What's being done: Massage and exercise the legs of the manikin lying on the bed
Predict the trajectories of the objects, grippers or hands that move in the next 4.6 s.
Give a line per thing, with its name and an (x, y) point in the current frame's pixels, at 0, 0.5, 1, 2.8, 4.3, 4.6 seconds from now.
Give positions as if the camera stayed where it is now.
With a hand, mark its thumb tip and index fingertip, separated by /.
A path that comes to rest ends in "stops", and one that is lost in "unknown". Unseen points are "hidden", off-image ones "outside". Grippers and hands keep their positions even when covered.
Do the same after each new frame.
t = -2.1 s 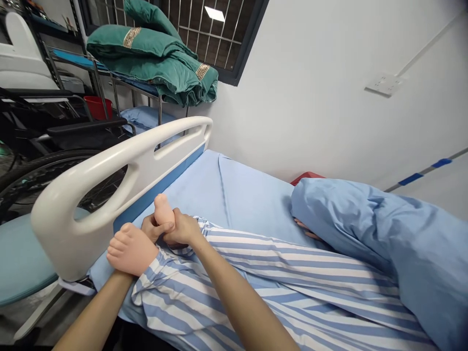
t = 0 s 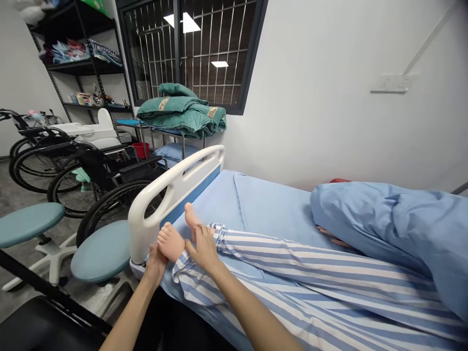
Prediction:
manikin in blue-striped pajamas: (300, 264) (298, 261) (306, 266) (304, 264) (309, 267) (318, 271)
left hand: (155, 241)/(168, 236) (178, 244)/(173, 235) (172, 246)/(168, 238) unknown
right hand: (189, 241)/(191, 229) (181, 274)/(186, 250) (181, 274)/(186, 250) (180, 271)/(187, 250) (179, 271)/(188, 249) (191, 274)/(191, 249)

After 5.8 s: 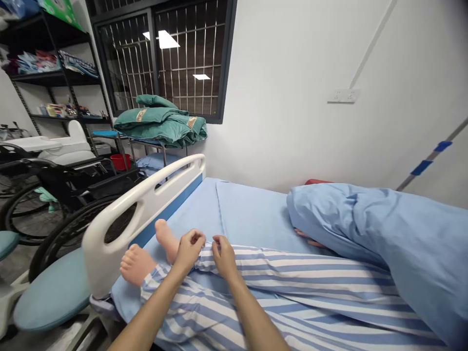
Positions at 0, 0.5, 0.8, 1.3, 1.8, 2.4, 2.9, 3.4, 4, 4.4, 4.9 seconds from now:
manikin in blue-striped pajamas: (282, 270) (283, 266) (282, 267) (272, 267) (275, 264) (272, 266) (276, 267) (286, 268) (278, 269) (275, 269) (282, 268)
left hand: (203, 236)/(205, 241) (201, 235)/(199, 239) (199, 238)/(199, 239) (201, 237)/(200, 238) (206, 223)/(207, 233) (206, 229)/(208, 236) (207, 231)/(209, 237) (212, 225)/(213, 235) (214, 226)/(217, 233) (213, 228)/(215, 233) (217, 231)/(218, 236)
right hand: (215, 240)/(212, 237) (217, 240)/(214, 241) (202, 234)/(204, 241) (202, 231)/(205, 242) (211, 222)/(211, 234) (209, 225)/(209, 237) (210, 226)/(212, 238) (216, 223)/(217, 233) (217, 223)/(218, 231) (215, 224)/(217, 234) (226, 225)/(230, 236)

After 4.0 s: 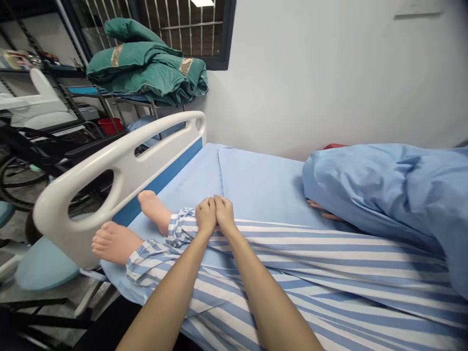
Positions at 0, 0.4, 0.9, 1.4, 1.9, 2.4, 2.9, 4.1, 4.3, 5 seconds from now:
manikin in blue-striped pajamas: (289, 250) (285, 251) (293, 249) (306, 250) (298, 248) (294, 247) (297, 249) (304, 250) (301, 251) (294, 250)
left hand: (211, 199)/(215, 206) (209, 201)/(213, 206) (215, 204)/(216, 209) (218, 209)/(219, 215) (224, 200)/(226, 207) (223, 202)/(223, 207) (226, 204)/(224, 209) (240, 203)/(242, 212) stops
right hand: (215, 195)/(216, 205) (212, 198)/(214, 208) (226, 199)/(230, 211) (224, 202)/(225, 212) (230, 196)/(230, 208) (229, 198)/(229, 209) (232, 204)/(234, 215) (245, 199)/(248, 210) stops

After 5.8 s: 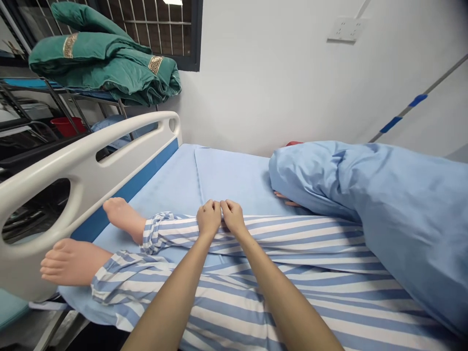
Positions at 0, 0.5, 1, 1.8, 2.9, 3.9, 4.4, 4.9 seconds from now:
manikin in blue-striped pajamas: (266, 237) (275, 238) (276, 237) (274, 237) (282, 236) (286, 239) (298, 237) (289, 236)
left hand: (215, 203)/(218, 211) (221, 204)/(221, 214) (229, 199)/(231, 209) (234, 203)/(234, 211) (244, 202)/(245, 212) (248, 206)/(248, 215) (262, 197)/(261, 208) (263, 203)/(264, 214)
right hand: (223, 202)/(227, 213) (227, 200)/(230, 211) (236, 196)/(236, 207) (242, 201)/(245, 213) (250, 198)/(253, 209) (263, 201)/(268, 213) (271, 197)/(271, 210) (269, 198)/(272, 210)

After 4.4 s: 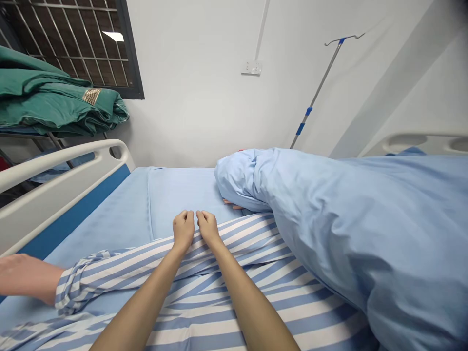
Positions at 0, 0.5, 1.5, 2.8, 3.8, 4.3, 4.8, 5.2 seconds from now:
manikin in blue-striped pajamas: (223, 244) (218, 244) (223, 246) (222, 247) (223, 246) (220, 249) (210, 250) (200, 256)
left hand: (191, 213)/(191, 224) (196, 218)/(199, 227) (208, 214)/(207, 224) (219, 218)/(221, 224) (226, 213)/(230, 218) (229, 216)/(233, 221) (150, 234)/(151, 242) (106, 247)/(109, 252)
right hand: (198, 211)/(201, 223) (198, 212)/(202, 223) (213, 210)/(217, 222) (225, 209)/(230, 220) (229, 206)/(233, 216) (239, 205)/(241, 216) (237, 208)/(239, 218) (235, 211)/(237, 218)

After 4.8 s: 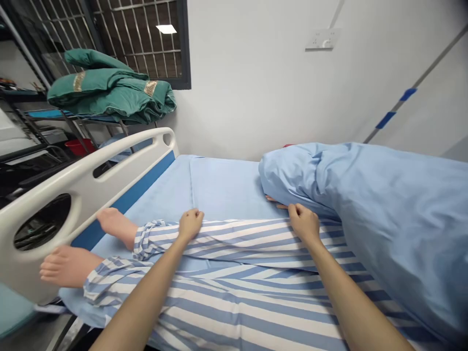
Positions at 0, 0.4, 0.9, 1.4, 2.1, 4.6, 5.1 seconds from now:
manikin in blue-striped pajamas: (256, 242) (245, 245) (224, 246) (214, 243) (223, 238) (235, 243) (234, 243)
left hand: (198, 214)/(199, 221) (164, 217)/(165, 222) (161, 217)/(164, 219) (157, 213)/(162, 218) (161, 207)/(164, 216) (183, 210)/(188, 215) (181, 211)/(186, 216)
right hand: (291, 206)/(292, 217) (287, 208)/(287, 217) (176, 212)/(179, 223) (160, 211)/(161, 222) (166, 206)/(167, 216) unknown

